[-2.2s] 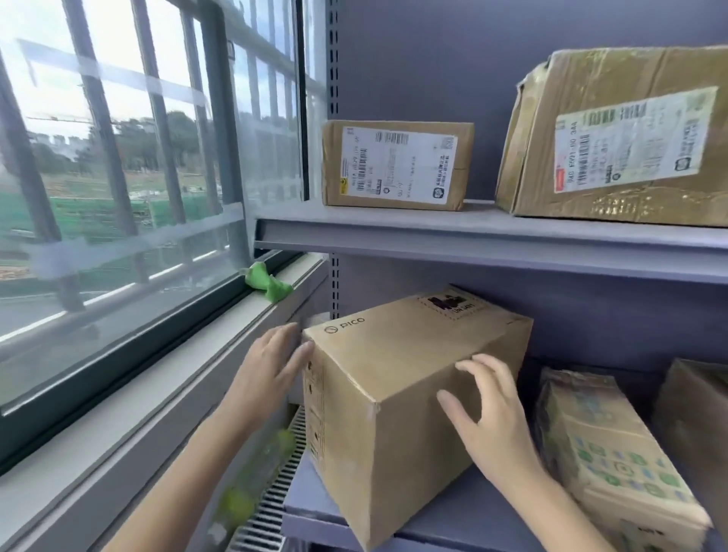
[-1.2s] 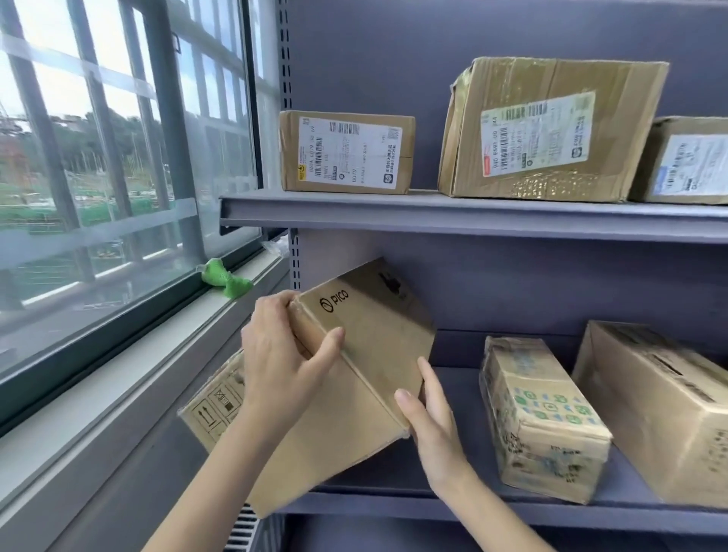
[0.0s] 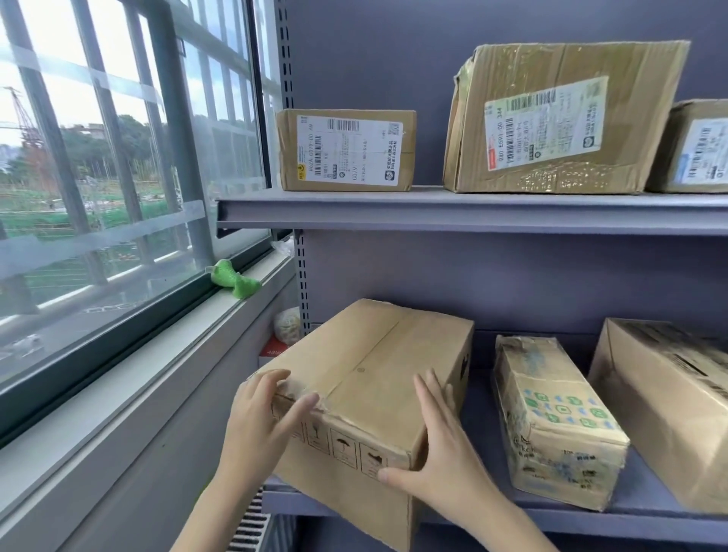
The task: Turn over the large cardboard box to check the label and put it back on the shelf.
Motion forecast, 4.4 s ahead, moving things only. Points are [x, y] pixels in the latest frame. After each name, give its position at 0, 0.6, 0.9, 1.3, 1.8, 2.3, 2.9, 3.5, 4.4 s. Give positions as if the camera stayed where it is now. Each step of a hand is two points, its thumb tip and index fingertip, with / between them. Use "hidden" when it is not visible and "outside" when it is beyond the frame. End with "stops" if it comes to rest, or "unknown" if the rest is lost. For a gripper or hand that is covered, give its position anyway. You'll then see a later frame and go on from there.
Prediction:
large PICO cardboard box: [364, 410] [360, 412] [352, 415] [358, 396] [390, 373] [401, 372] [404, 393] [407, 353] [404, 358]
left hand: [323, 392]/[295, 370] [281, 383]/[260, 373] [291, 359]/[285, 359] [320, 355]/[308, 358] [331, 348]/[311, 326] [335, 378]/[313, 361] [306, 278]/[313, 285] [303, 299]/[310, 271] [330, 347]/[309, 294]
right hand: [373, 464]/[416, 363] [379, 481]/[434, 381] [415, 382]/[448, 357] [415, 371]/[430, 361] [444, 356]/[473, 306] [443, 383]/[487, 313] [453, 320]/[492, 257] [480, 362]/[505, 267] [506, 339]/[478, 307]

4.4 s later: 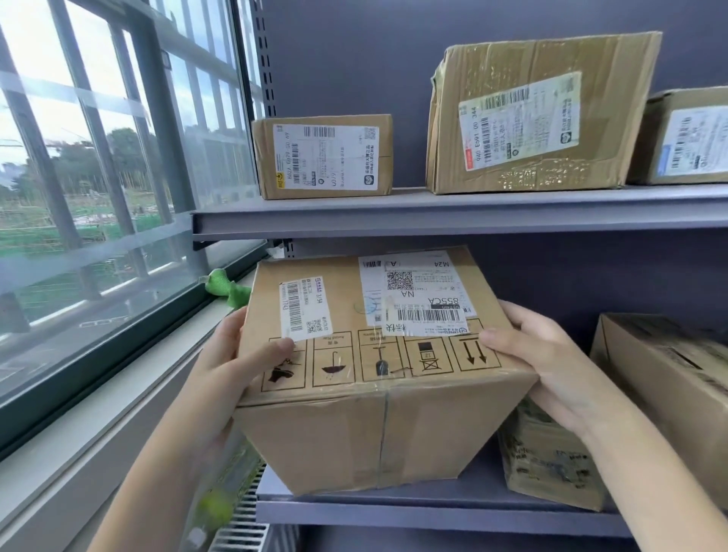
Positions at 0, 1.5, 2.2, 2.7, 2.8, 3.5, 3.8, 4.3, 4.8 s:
large PICO cardboard box: [381, 364] [368, 412] [375, 398] [377, 397] [373, 394] [369, 393] [363, 402] [367, 381] [375, 375]
left hand: [303, 358]/[284, 304] [311, 468]/[289, 448] [279, 413]/[274, 391] [324, 389]/[323, 348] [328, 404]/[308, 345] [337, 472]/[328, 466] [338, 502]/[319, 496] [262, 393]/[238, 371] [292, 337]/[274, 286]
right hand: [482, 342]/[456, 309] [408, 445]/[424, 372] [417, 453]/[441, 394] [391, 504]/[416, 435] [386, 488]/[428, 419] [388, 400]/[392, 342] [396, 426]/[396, 365] [438, 388]/[476, 340] [436, 431]/[475, 394]

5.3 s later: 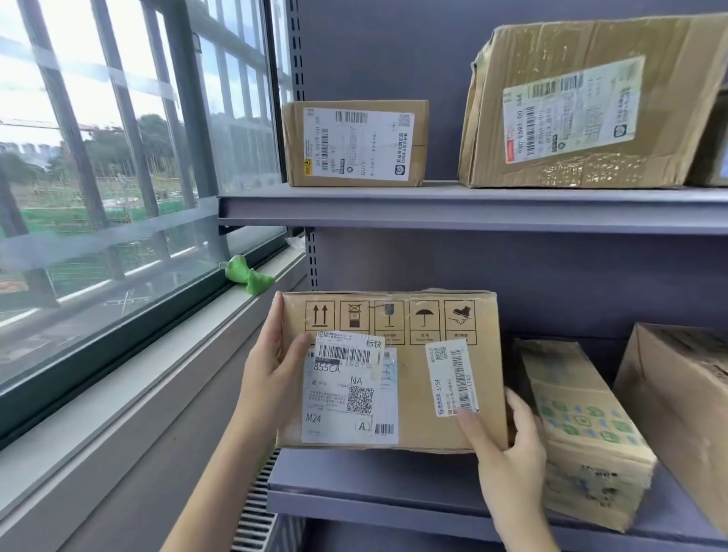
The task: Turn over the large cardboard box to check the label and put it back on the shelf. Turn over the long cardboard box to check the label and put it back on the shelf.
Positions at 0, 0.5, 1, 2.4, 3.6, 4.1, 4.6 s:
large PICO cardboard box: [390, 372] [384, 400] [384, 394] [390, 403] stops
long cardboard box with green and blue print: [584, 430] [584, 430] [584, 430] [584, 430] outside [725, 498] [721, 512]
left hand: [308, 334]/[281, 290] [312, 370]/[307, 355] [326, 407]/[308, 363] [583, 468]/[530, 427] [727, 432]/[642, 360] [677, 412]/[630, 373] outside/[671, 380]
right hand: [451, 409]/[487, 382] [446, 406]/[467, 373] [425, 430]/[470, 364] [611, 490]/[625, 438] outside outside outside

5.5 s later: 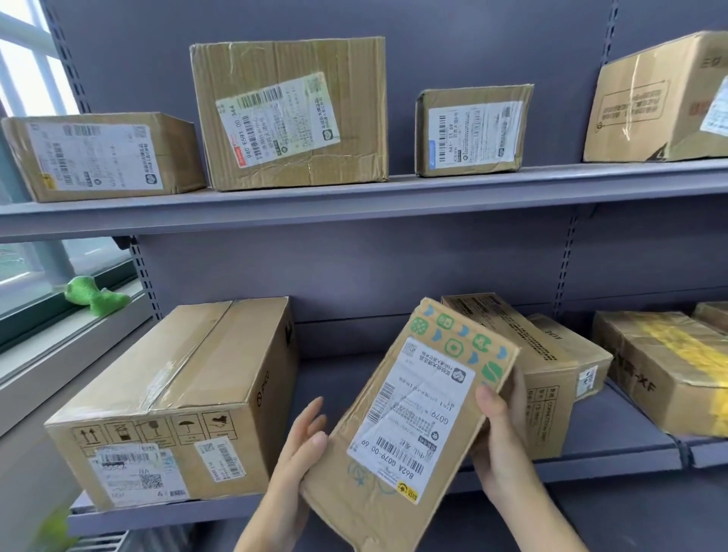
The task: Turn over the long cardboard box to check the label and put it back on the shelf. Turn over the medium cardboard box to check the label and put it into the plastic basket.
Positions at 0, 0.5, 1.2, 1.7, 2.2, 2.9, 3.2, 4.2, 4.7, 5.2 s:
long cardboard box with green and blue print: hidden hidden hidden [385, 385] [369, 395] [378, 410] [368, 387] [366, 362] [363, 370] [363, 370]
medium cardboard box with black handwriting: [526, 364] [526, 364] [526, 364] [526, 364] [526, 364] [526, 364] [526, 364] [526, 364] [526, 364] [535, 380]

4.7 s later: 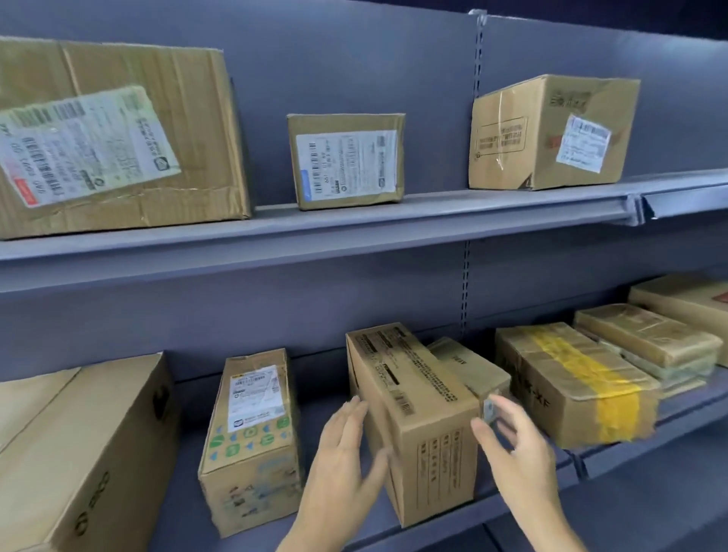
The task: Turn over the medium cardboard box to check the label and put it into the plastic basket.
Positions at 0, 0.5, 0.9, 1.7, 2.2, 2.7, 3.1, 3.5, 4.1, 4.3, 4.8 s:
medium cardboard box with black handwriting: [412, 419] [420, 434] [438, 471] [396, 473] [442, 428] [435, 426] [445, 450] [461, 436] [502, 532] outside outside
left hand: [391, 437]/[368, 385] [431, 445]/[403, 413] [452, 482]/[419, 428] [462, 495]/[356, 433] outside/[402, 478] outside/[386, 481] outside/[359, 472] outside/[356, 463] outside/[390, 536] outside outside
right hand: [470, 417]/[480, 389] [456, 468]/[460, 419] [481, 521]/[480, 463] [469, 535]/[444, 539] [547, 547]/[512, 468] [599, 536]/[516, 465] outside/[473, 465] [519, 506]/[460, 479] outside outside outside

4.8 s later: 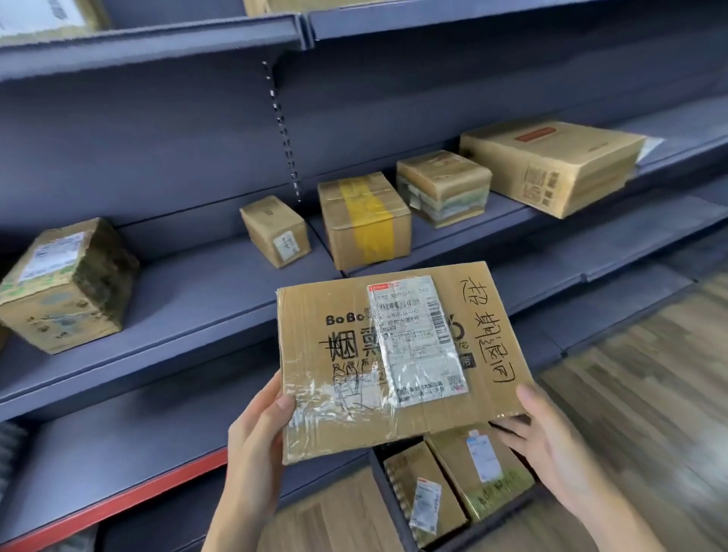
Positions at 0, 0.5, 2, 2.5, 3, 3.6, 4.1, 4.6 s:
medium cardboard box with black handwriting: [398, 359] [433, 350] [486, 360] [508, 366] [486, 386] [490, 408] [476, 454] [429, 460]
left hand: [308, 405]/[315, 369] [367, 382]/[357, 359] [411, 365]/[418, 359] [456, 372]/[430, 368] [429, 400]/[417, 417] [476, 459]/[451, 450] [459, 466]/[448, 463] [417, 480]/[419, 481]
right hand: [531, 415]/[488, 367] [532, 377]/[518, 361] [545, 350]/[541, 351] [560, 347]/[547, 354] [557, 334]/[534, 355] [519, 421]/[511, 434] [497, 463]/[493, 461] [452, 467]/[450, 453]

